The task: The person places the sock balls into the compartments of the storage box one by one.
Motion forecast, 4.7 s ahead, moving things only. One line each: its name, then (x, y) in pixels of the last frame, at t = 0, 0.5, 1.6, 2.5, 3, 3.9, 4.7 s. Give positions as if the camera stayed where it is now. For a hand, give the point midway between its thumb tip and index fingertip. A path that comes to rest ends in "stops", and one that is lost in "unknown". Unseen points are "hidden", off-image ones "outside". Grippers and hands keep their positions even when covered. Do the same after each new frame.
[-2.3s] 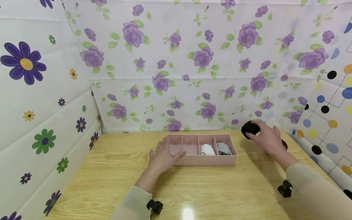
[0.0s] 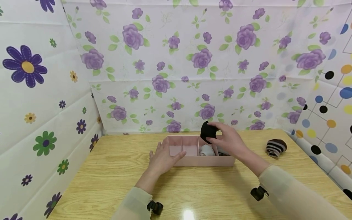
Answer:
black sock ball: (208, 132) (200, 136) (191, 142) (189, 148) stops
right hand: (205, 131) (197, 134) (188, 140) (186, 142) (187, 142) (187, 142) (205, 139)

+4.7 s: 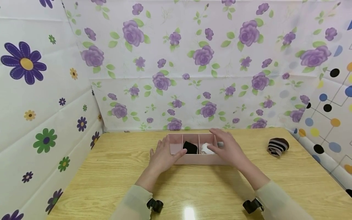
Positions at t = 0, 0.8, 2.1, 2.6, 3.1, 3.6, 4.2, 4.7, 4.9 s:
right hand: (206, 137) (224, 134) (260, 128) (267, 135) (271, 139) unknown

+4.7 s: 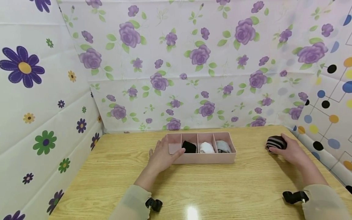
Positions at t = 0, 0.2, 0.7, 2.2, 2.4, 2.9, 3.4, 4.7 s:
dark striped sock ball: (276, 144) (276, 144) (275, 145) (249, 133) (242, 132) (226, 130) (208, 130) (177, 138)
right hand: (272, 138) (272, 139) (269, 140) (244, 129) (238, 128) (223, 127) (206, 127) (175, 134)

